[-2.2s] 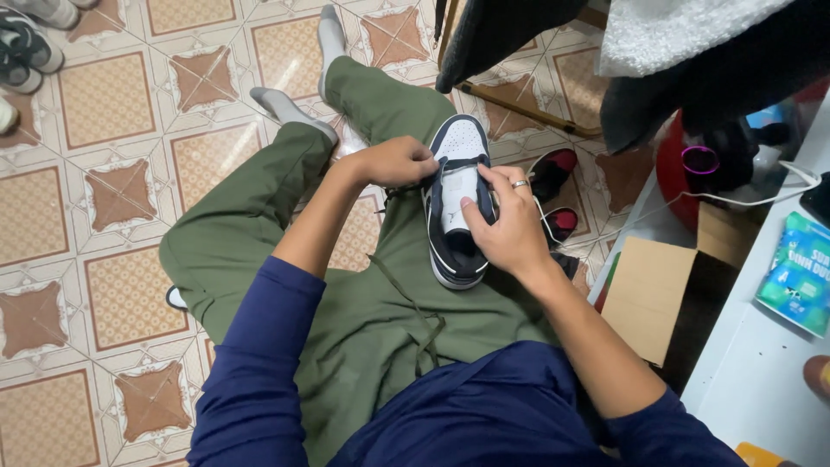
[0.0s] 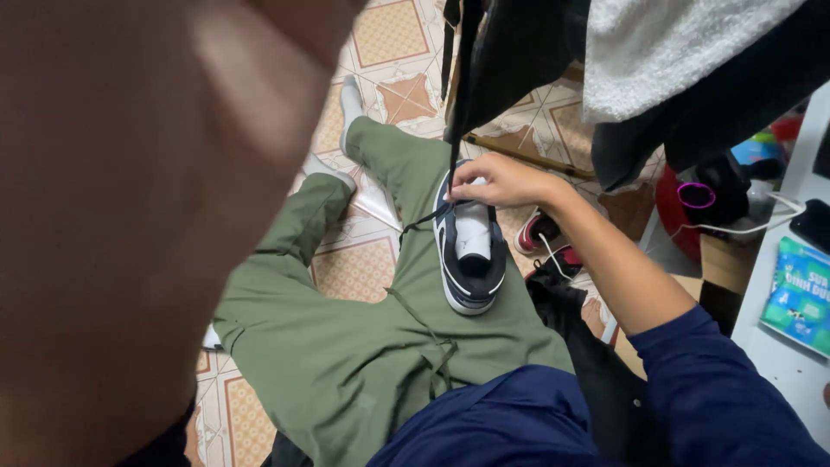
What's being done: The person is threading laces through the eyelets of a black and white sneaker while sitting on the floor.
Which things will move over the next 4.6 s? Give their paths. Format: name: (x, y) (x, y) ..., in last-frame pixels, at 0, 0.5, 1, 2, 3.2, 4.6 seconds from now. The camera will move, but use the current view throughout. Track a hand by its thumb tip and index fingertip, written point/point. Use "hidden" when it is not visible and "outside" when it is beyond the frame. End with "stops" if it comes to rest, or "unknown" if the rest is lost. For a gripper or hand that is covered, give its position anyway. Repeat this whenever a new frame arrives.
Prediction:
black and white sneaker: (469, 239) (473, 258) (473, 258) (473, 258) (473, 234) (471, 231)
black shoelace: (453, 162) (494, 144) (588, 53) (385, 112) (472, 197) (473, 193)
right hand: (456, 196)/(453, 199) (524, 93)/(507, 119) outside (480, 169)/(486, 159) (493, 218)/(489, 198) (490, 219)/(486, 193)

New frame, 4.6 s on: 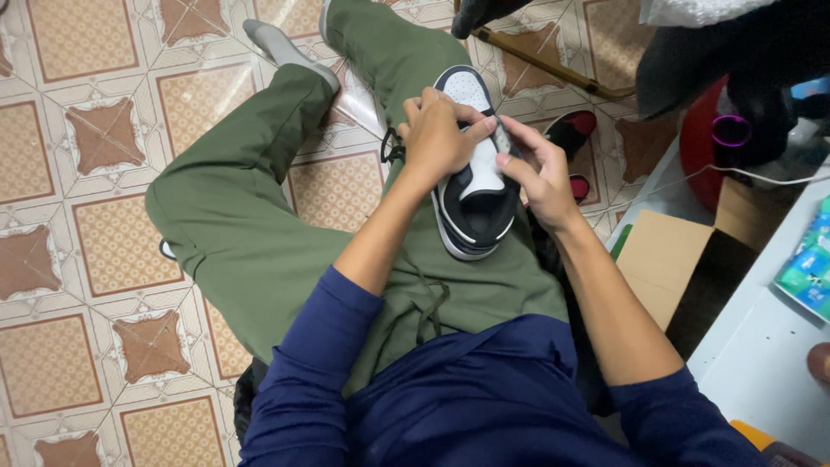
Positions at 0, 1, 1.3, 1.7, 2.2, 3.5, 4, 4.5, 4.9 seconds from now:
black and white sneaker: (472, 169) (464, 188) (466, 190) (465, 184) (473, 176) (480, 163) stops
black shoelace: (480, 119) (509, 128) (517, 133) (504, 137) (494, 131) (542, 114) (545, 120) (492, 117) (476, 123)
left hand: (487, 125)/(482, 131) (474, 132)/(464, 147) (468, 129)/(458, 140) (470, 134)/(457, 136) (468, 136)/(469, 129) (460, 126)/(462, 123) (460, 123)/(463, 116) (467, 122)/(464, 113) (435, 105)/(435, 109)
right hand: (499, 158)/(496, 120) (575, 120)/(568, 116) (623, 127)/(618, 123) (591, 145)/(584, 146) (512, 139)/(518, 117) (642, 79)/(629, 85) (659, 114)/(655, 114) (520, 131)/(513, 113) (524, 132)/(519, 128)

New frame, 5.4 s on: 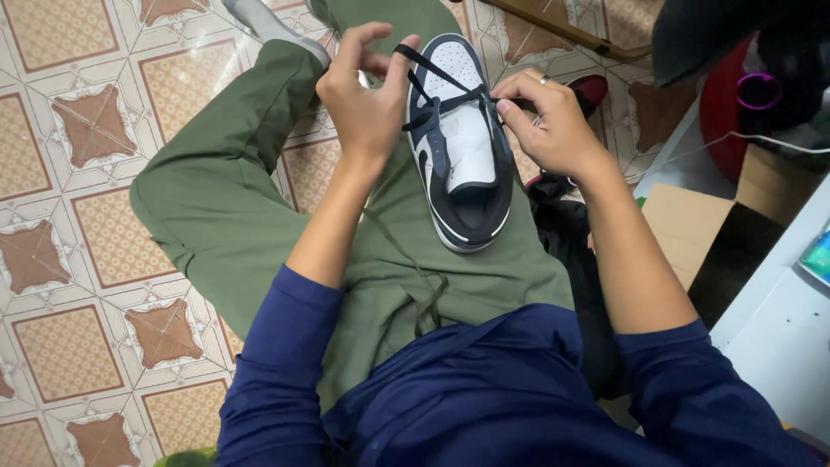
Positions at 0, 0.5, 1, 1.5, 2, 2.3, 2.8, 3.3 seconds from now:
black shoelace: (454, 91) (452, 87) (477, 91) (462, 90) (471, 99) (487, 102) (504, 103) (513, 110)
left hand: (411, 44)/(391, 31) (407, 46)/(415, 30) (437, 87)/(449, 83) (435, 83)/(430, 82) (440, 119)/(443, 106) (467, 108)/(453, 109) (463, 93)/(447, 114) (442, 108)/(436, 96)
right hand: (505, 107)/(501, 107) (518, 106)/(513, 113) (558, 100)/(552, 109) (501, 110)/(492, 89) (507, 104)/(505, 112) (527, 102)/(517, 114) (541, 90)/(534, 98) (579, 92)/(576, 117)

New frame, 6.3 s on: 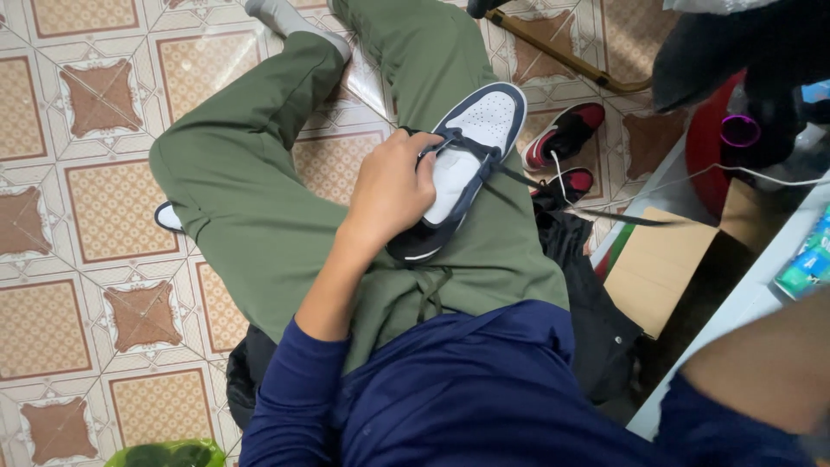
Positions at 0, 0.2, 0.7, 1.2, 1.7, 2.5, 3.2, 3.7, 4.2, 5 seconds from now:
black and white sneaker: (456, 171) (464, 172) (453, 172) (454, 169) (433, 182) (431, 185) (436, 189) stops
black shoelace: hidden (481, 146) (444, 135) (442, 128) (426, 135) (420, 145) (388, 125) (376, 130) (442, 151) (426, 148)
left hand: (427, 160)/(438, 143) (429, 160)/(440, 143) (423, 155)/(434, 138) (426, 149)/(437, 136) (401, 150)/(411, 141) (399, 145)/(404, 142) (314, 88)/(321, 95) (273, 100)/(273, 92) (415, 160)/(435, 149) (392, 134)/(414, 134)

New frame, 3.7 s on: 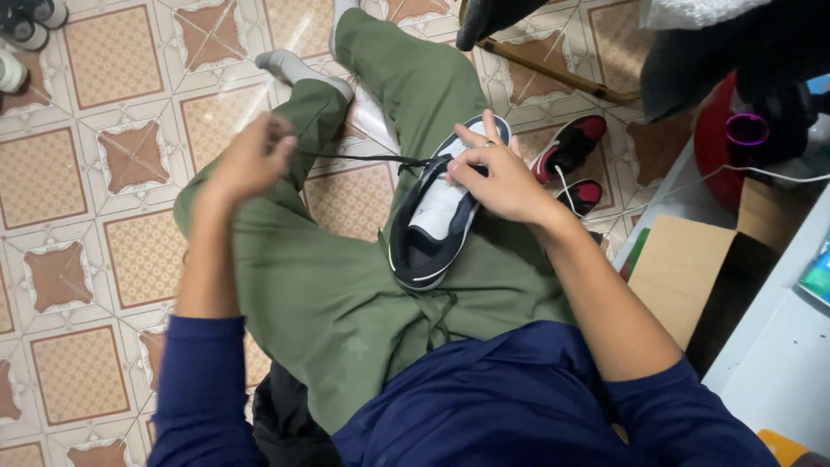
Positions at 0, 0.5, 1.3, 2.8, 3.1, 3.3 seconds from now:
black shoelace: (383, 160) (440, 170) (426, 169) (398, 156) (428, 166) (445, 166)
left hand: (292, 141)/(292, 135) (418, 181)/(434, 169) (395, 160)/(414, 158) (297, 149)/(310, 143) (330, 177)/(344, 159) (416, 146)/(423, 148)
right hand: (454, 170)/(448, 179) (457, 171)/(454, 184) (467, 164)/(468, 184) (464, 168)/(466, 175) (466, 161)/(460, 150) (451, 186)/(471, 149)

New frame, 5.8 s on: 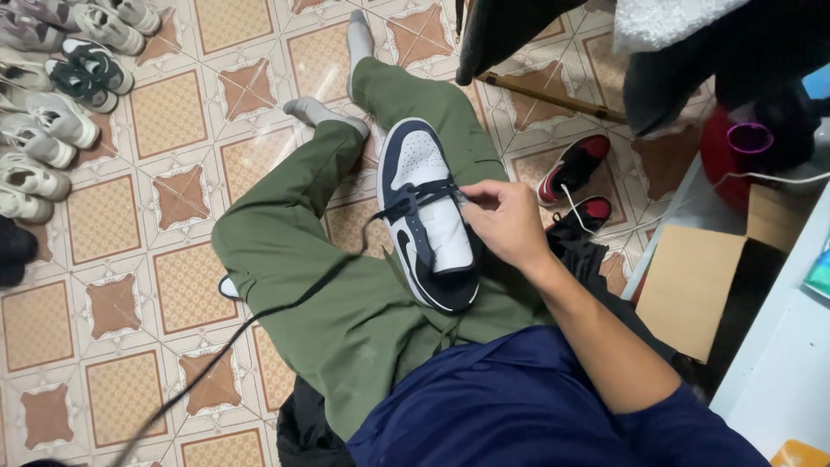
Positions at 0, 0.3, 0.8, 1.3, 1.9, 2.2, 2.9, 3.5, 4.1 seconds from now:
black and white sneaker: (429, 214) (437, 208) (447, 227) (450, 226) (448, 227) (448, 225) (441, 223) (433, 228) (428, 230)
black shoelace: (370, 223) (411, 199) (449, 193) (451, 190) (454, 190) (458, 191) (454, 184) (471, 186) (518, 188)
left hand: (171, 461)/(154, 450) (399, 257)/(404, 252) (448, 208)/(448, 208) (449, 203)/(450, 207) (450, 203)/(451, 206) (450, 203)/(452, 205) (445, 194)/(445, 198) (424, 193)/(430, 207) (408, 182)/(409, 204)
right hand: (467, 209)/(459, 191) (477, 194)/(464, 180) (475, 204)/(464, 190) (476, 206)/(465, 190) (479, 207)/(468, 191) (481, 210)/(467, 194) (465, 188)/(462, 186) (555, 171)/(553, 172) (711, 177)/(707, 168)

